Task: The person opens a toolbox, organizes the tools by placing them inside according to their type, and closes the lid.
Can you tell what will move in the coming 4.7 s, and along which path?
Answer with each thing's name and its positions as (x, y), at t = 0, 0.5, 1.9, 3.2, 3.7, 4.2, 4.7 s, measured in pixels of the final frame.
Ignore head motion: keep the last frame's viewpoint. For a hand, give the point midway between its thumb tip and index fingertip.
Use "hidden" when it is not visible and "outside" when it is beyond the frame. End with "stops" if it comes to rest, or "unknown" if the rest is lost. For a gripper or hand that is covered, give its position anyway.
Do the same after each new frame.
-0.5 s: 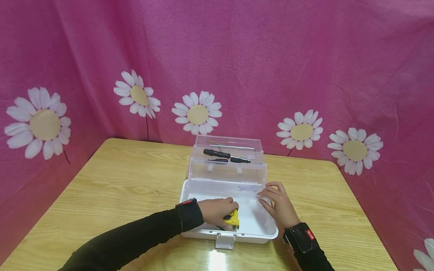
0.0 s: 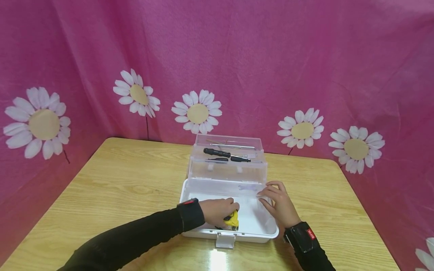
yellow tape measure: (232, 219) (232, 219) (223, 208) (223, 208) (223, 208) (223, 208) hidden
white plastic toolbox with clear lid: (228, 190) (228, 190) (228, 190) hidden (229, 187) (230, 178) (230, 186)
left hand: (235, 217) (235, 216) (218, 164) unknown
right hand: (259, 196) (259, 196) (272, 169) unknown

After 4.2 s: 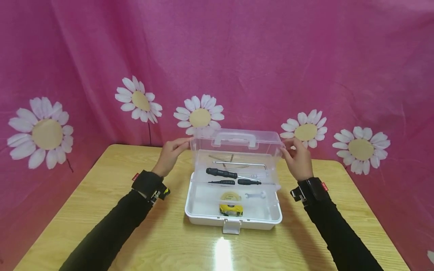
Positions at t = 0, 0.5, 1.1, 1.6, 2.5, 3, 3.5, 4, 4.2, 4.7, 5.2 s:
white plastic toolbox with clear lid: (235, 183) (234, 190) (234, 189) (234, 190) (236, 189) (236, 189) (236, 188) (236, 189) (236, 189) (236, 190) (249, 182)
left hand: (195, 141) (201, 167) (200, 187) (199, 187) unknown
right hand: (281, 145) (279, 170) (273, 189) (273, 192) (231, 233) (234, 208) (233, 208) (233, 209) (233, 209) (247, 202) (276, 188)

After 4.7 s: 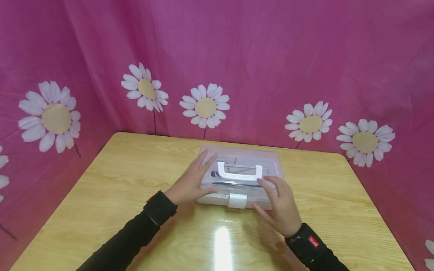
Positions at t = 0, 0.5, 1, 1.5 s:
white plastic toolbox with clear lid: (241, 178) (253, 171) (286, 156) (297, 150)
left hand: (220, 171) (230, 166) (267, 150) (279, 143)
right hand: (252, 189) (280, 178) (312, 160) (323, 152)

